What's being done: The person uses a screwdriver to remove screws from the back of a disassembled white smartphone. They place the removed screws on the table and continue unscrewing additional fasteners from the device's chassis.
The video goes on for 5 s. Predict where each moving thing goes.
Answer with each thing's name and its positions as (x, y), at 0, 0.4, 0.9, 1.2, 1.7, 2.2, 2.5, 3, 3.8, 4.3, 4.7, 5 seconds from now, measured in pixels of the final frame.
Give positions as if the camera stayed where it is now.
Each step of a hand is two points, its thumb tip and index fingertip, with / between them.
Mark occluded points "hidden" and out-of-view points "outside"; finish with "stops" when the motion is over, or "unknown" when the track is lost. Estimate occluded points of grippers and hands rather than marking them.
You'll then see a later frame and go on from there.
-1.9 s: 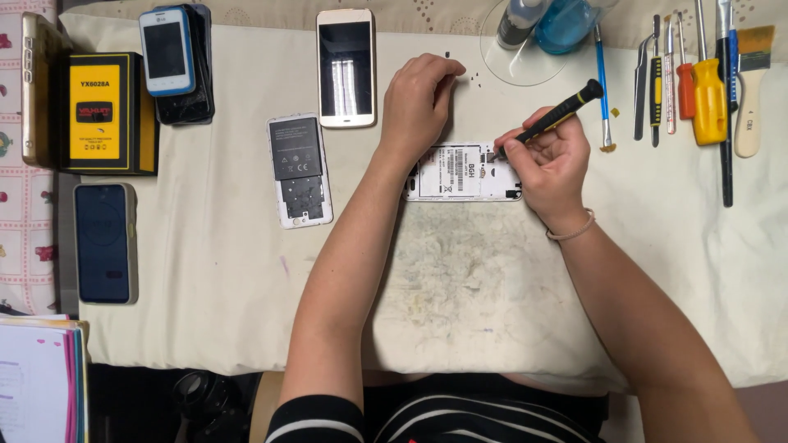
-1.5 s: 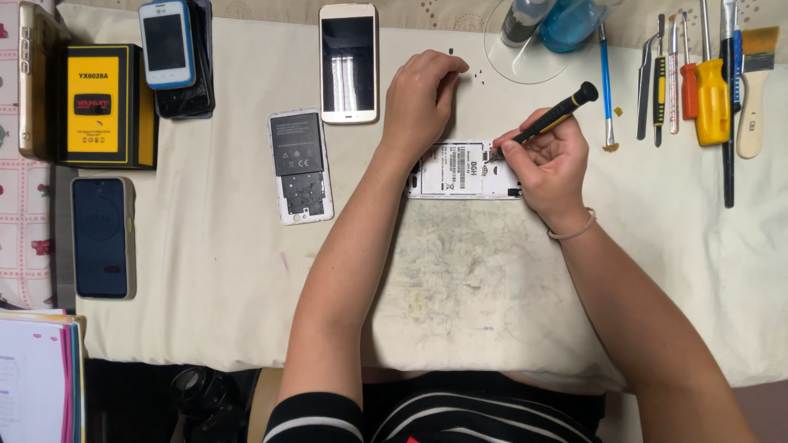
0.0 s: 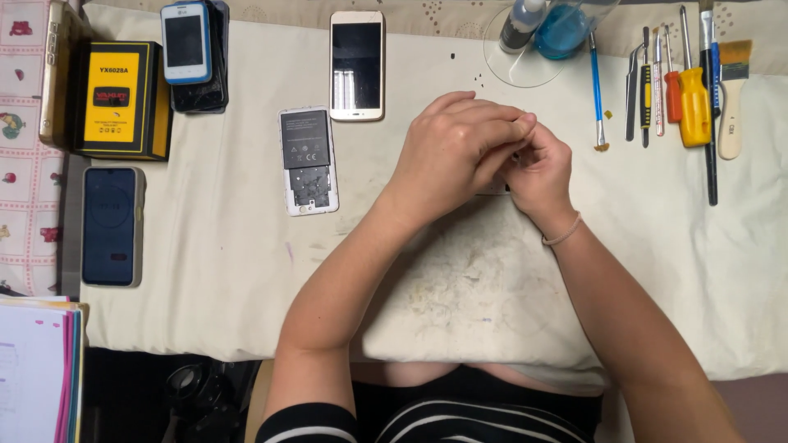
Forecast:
black and yellow precision screwdriver: hidden hidden hidden hidden hidden (515, 130) (516, 127) (517, 132) (515, 129) (524, 118) (573, 101) (589, 96)
left hand: (523, 137)/(526, 131) (518, 134)/(518, 136) (521, 132)/(516, 129) (527, 124)/(520, 128) (521, 119)/(516, 121) (511, 115)/(522, 115) (517, 121)/(522, 126) (512, 121)/(519, 129) (511, 119)/(515, 134) (478, 104)/(492, 87) (480, 158)/(488, 155) (483, 159)/(486, 162)
right hand: (493, 147)/(502, 142) (494, 141)/(493, 134) (494, 147)/(495, 143) (489, 158)/(497, 140) (485, 157)/(492, 137) (501, 149)/(496, 147) (503, 146)/(496, 137) (500, 155)/(498, 133) (506, 149)/(502, 139) (505, 143)/(504, 129) (543, 119)/(549, 106) (561, 111)/(570, 101)

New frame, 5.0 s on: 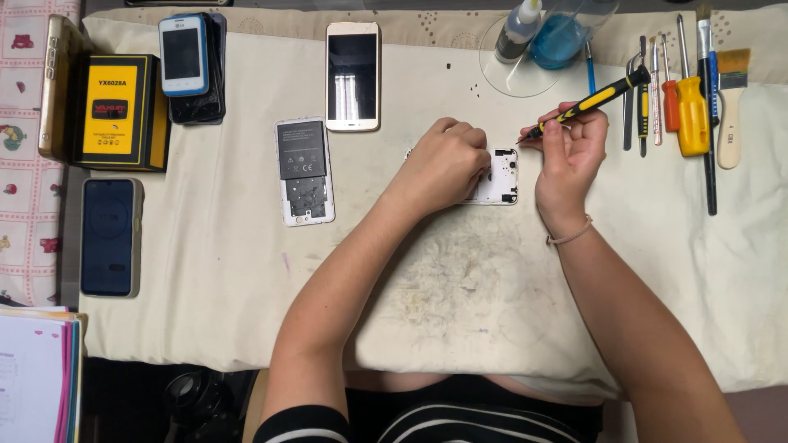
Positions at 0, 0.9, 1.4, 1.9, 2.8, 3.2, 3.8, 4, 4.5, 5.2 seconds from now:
left hand: (478, 168)/(482, 170) (481, 166)/(482, 161) (482, 167)/(481, 160) (481, 166)/(484, 155) (478, 163)/(480, 152) (478, 165)/(481, 149) (476, 169)/(480, 168) (477, 165)/(480, 167) (478, 167)/(483, 163) (463, 97)/(470, 91)

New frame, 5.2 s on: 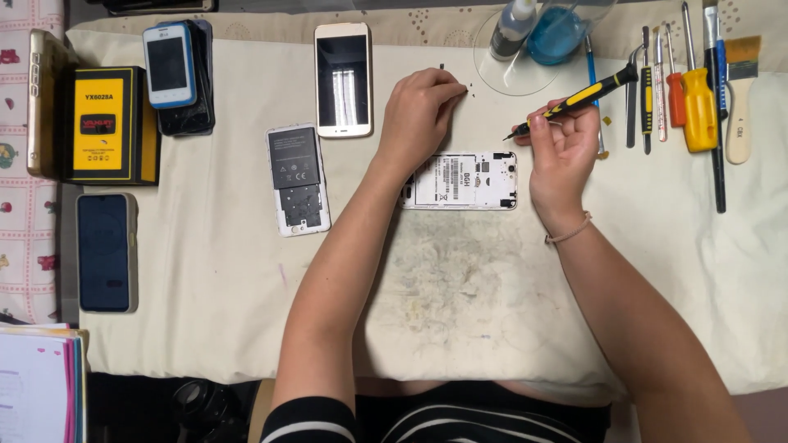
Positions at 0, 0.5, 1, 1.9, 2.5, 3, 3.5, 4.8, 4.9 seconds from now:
black and yellow precision screwdriver: (573, 103) (590, 113) (570, 115) (568, 108) (549, 120) (549, 127) (542, 122) hidden hidden
left hand: (457, 96)/(464, 88) (452, 105)/(450, 105) (449, 103)/(451, 103) (448, 105)/(449, 108) (446, 107)/(448, 110) (562, 119)/(592, 97) (543, 114)/(565, 103) (557, 119)/(560, 115) (557, 121)/(554, 121)
right hand: (538, 115)/(556, 107) (554, 124)/(568, 115) (537, 128)/(553, 117) (527, 123)/(554, 116) (514, 135)/(538, 127) (521, 136)/(536, 119) (521, 143)/(529, 128) (536, 138)/(534, 137) (528, 137)/(543, 136)

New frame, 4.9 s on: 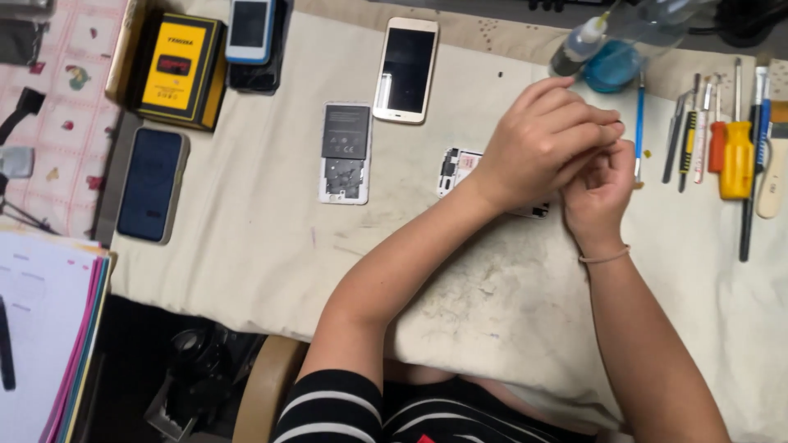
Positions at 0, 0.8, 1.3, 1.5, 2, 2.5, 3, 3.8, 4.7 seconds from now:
left hand: (614, 136)/(611, 137) (615, 134)/(608, 143) (607, 137)/(625, 135) (600, 130)/(616, 131) (601, 132)/(616, 130) (606, 139)/(620, 131) (598, 131)/(614, 129) (594, 129)/(617, 127) (570, 134)/(618, 122)
right hand: (572, 155)/(587, 157) (575, 144)/(584, 139) (579, 166)/(577, 164) (589, 155)/(580, 152) (565, 163)/(581, 156) (589, 157)/(580, 136) (567, 157)/(576, 156) stops

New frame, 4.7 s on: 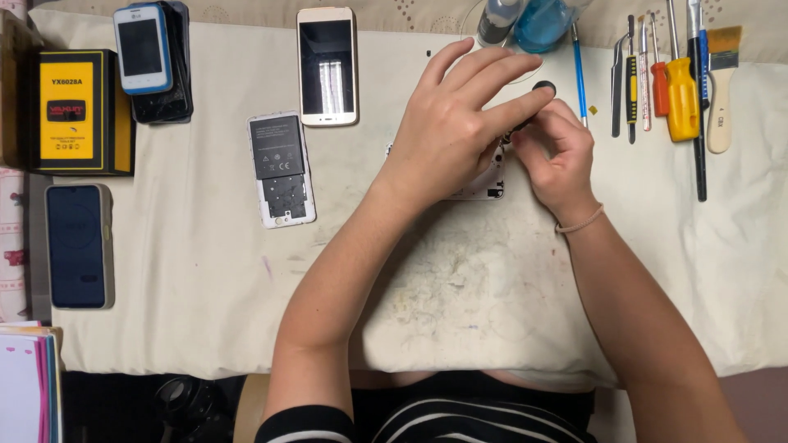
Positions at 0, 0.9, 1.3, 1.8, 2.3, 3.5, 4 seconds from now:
black and yellow precision screwdriver: (527, 113) (540, 116) (533, 121) (567, 103) (569, 101) (533, 123) (540, 116)
left hand: (501, 113)/(546, 93) (530, 123)/(556, 75) (540, 129)/(564, 95) (477, 141)/(480, 121) (465, 152)/(472, 140) (537, 110)/(556, 102) (526, 115)/(566, 89)
right hand: (513, 131)/(517, 125) (522, 136)/(509, 127) (524, 134)/(531, 125) (527, 116)/(552, 101) (527, 114)/(553, 102) (518, 128)/(524, 125) (524, 125)/(537, 111)

